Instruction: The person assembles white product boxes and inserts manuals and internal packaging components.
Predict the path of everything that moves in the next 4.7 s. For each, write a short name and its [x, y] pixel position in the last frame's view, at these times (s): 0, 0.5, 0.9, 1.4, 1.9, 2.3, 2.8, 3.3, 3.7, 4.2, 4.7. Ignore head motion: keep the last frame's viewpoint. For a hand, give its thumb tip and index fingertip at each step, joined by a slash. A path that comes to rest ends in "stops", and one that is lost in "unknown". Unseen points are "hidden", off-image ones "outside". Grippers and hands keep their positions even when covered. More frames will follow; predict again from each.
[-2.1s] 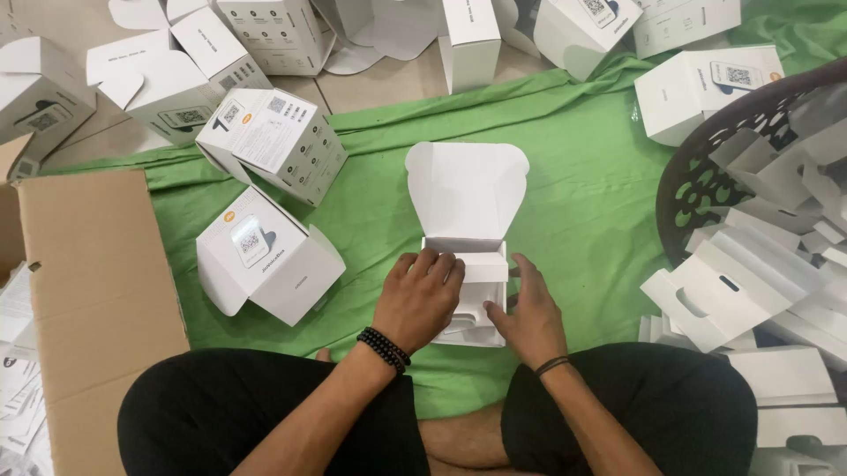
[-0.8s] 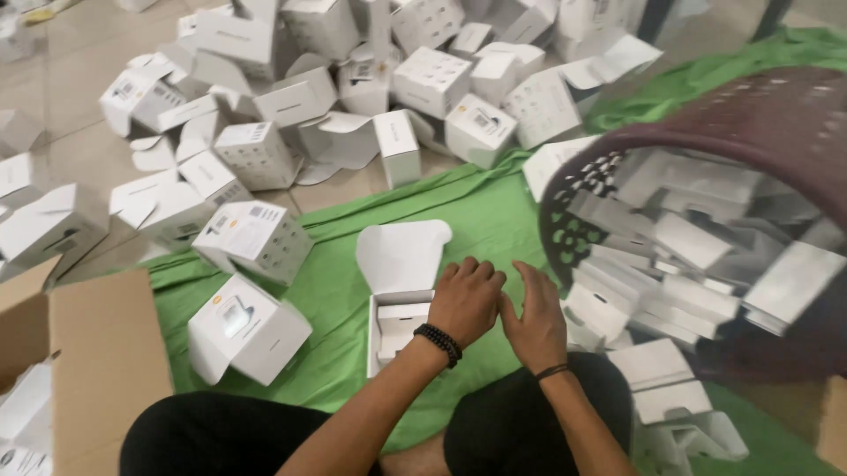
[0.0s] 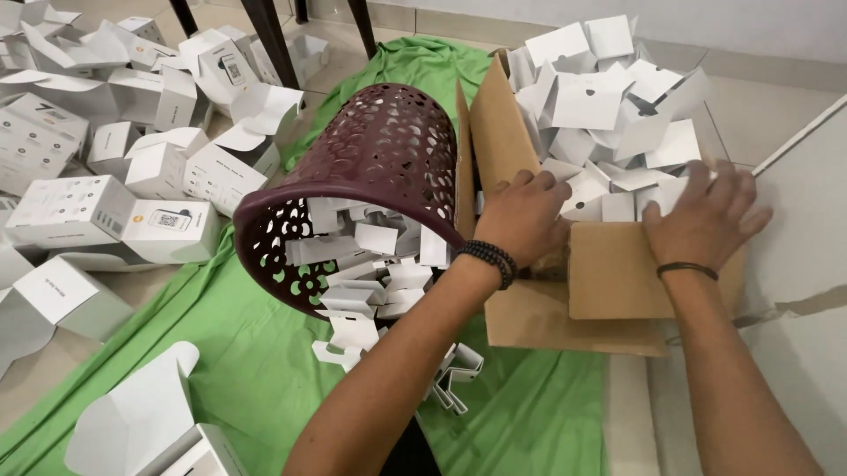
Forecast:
white product box with flip lid: [179, 447] [179, 447] [179, 447] [179, 447] [179, 447] [179, 447] [179, 447] [179, 447] outside outside outside
white cardboard cover insert with notches: [590, 100] [644, 136] [302, 235] [150, 465] outside outside outside outside outside outside outside
left hand: [563, 224]/[560, 200] [485, 242]/[476, 206] [216, 320]/[173, 277] outside outside outside outside outside outside outside outside
right hand: [654, 208]/[692, 176] [681, 172]/[711, 138] [310, 250]/[308, 228] [131, 440]/[151, 433] outside/[163, 436] outside/[188, 433] outside/[183, 432] outside/[187, 428] outside/[190, 439] outside/[176, 454] outside/[192, 447]

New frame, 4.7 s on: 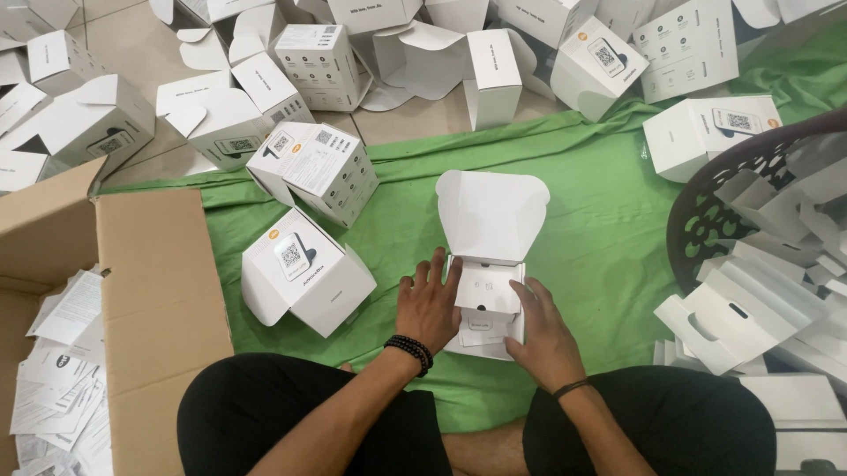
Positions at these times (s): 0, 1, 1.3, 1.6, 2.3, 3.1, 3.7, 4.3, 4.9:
white product box with flip lid: [486, 294] [484, 297] [481, 293] [484, 303] [486, 310] [486, 311] [483, 321] [482, 327] [464, 309]
left hand: [450, 310]/[452, 258] [406, 219]/[447, 246] [406, 224]/[440, 263] [404, 224]/[437, 267] [451, 253]/[453, 267] [450, 250]/[452, 260] [457, 282]/[449, 266] [439, 277]/[443, 268] [421, 272]/[428, 259]
right hand: [507, 343]/[517, 283] [600, 251]/[547, 253] [597, 254]/[543, 257] [600, 256]/[546, 251] [573, 258]/[523, 268] [562, 259]/[520, 267] [555, 263]/[521, 282] [517, 300]/[532, 270] [456, 385]/[436, 308]

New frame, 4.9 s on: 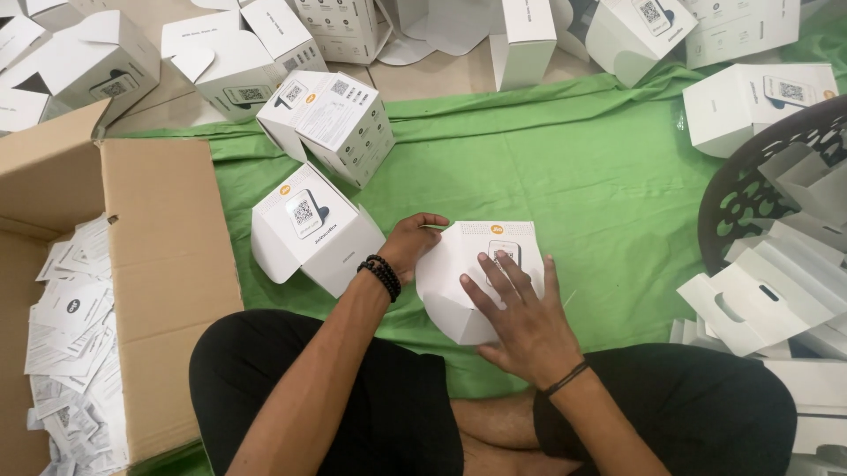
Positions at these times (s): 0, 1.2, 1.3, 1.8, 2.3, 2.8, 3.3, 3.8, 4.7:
white product box with flip lid: [484, 278] [478, 252] [480, 256] [482, 246] [486, 254] [482, 255] [482, 265] [478, 264] outside
left hand: [439, 237]/[447, 224] [445, 218]/[447, 218] [439, 217]/[444, 220] [441, 216]/[445, 216] [442, 213]/[444, 221] [424, 200]/[436, 207] [464, 246]/[459, 209] [465, 243]/[451, 215] outside
right hand: [475, 353]/[461, 274] [456, 248]/[473, 172] [490, 205]/[512, 147] [556, 263]/[540, 244] [552, 261]/[534, 252] [562, 258]/[543, 245] [580, 248]/[539, 252] [508, 269]/[542, 236] [505, 253]/[502, 262]

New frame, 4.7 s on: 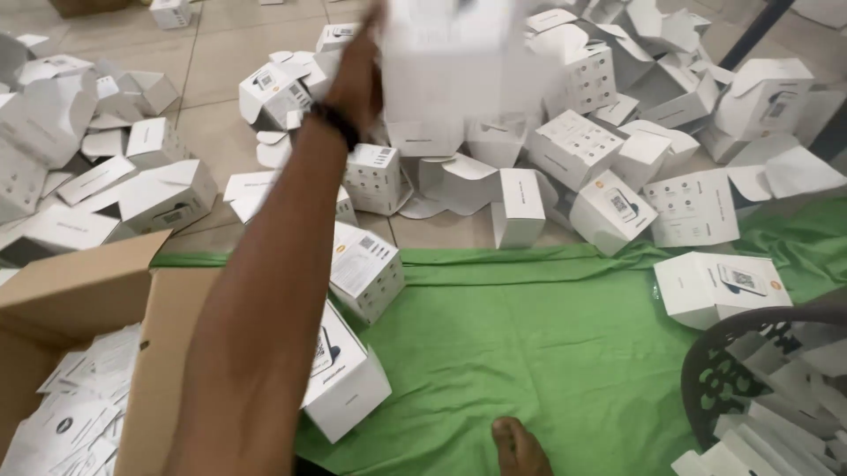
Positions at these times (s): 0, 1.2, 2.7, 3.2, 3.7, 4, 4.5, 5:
white product box with flip lid: [517, 208] [517, 208] [496, 379] [496, 413] stops
left hand: [374, 15]/[399, 48] [481, 291]/[475, 276] [526, 459]/[500, 434] [78, 400]/[114, 388] outside outside [99, 460]/[44, 430] [6, 465]/outside
right hand: [500, 415]/[499, 423] [527, 385]/[533, 384] [579, 376]/[577, 370] [153, 425]/[158, 403] outside outside outside outside

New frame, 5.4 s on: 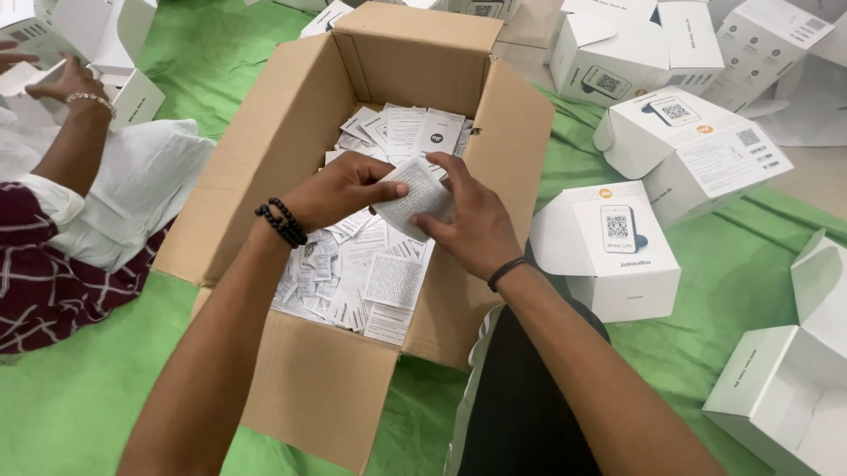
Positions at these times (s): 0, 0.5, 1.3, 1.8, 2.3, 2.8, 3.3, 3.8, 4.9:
bunch of paper manuals and leaflets: [414, 196] [449, 182] [451, 182] [416, 148] [433, 168] [493, 155] [670, 268] [751, 376] [751, 376]
left hand: [400, 187]/[373, 202] [365, 206]/[363, 201] [338, 144]/[337, 142] [400, 165]/[411, 161] [350, 193]/[346, 191] [348, 205]/[342, 207] [715, 268]/[705, 256] outside outside
right hand: [410, 222]/[436, 150] [449, 191]/[463, 160] [460, 185]/[463, 161] [445, 172]/[433, 146] [435, 180]/[433, 165] [507, 161]/[508, 142] [718, 283]/[726, 262] outside outside

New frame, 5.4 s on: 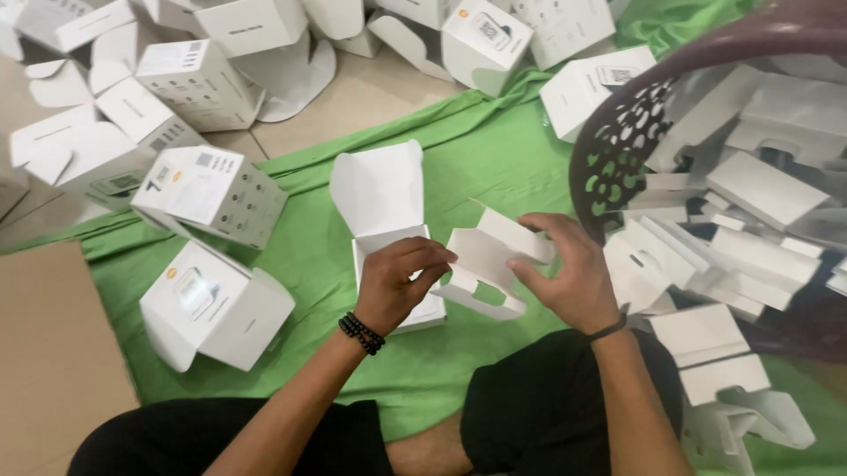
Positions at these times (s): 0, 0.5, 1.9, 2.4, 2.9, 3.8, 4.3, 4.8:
folded white cardboard insert with slot: [492, 262] [384, 266] [386, 278] [386, 278] [386, 278] [386, 278] hidden hidden
white cardboard cover insert with notches: hidden hidden hidden outside outside [431, 210] [376, 281] [382, 286]
left hand: [445, 267]/[451, 258] [346, 283]/[358, 281] [773, 280]/[801, 262] outside outside [389, 258]/[355, 166] [345, 314]/[332, 247] [356, 326]/[341, 268]
right hand: [514, 256]/[527, 216] [387, 251]/[379, 228] [789, 289]/[819, 259] outside outside [442, 241]/[440, 191] [418, 292]/[409, 239] [420, 299]/[416, 254]

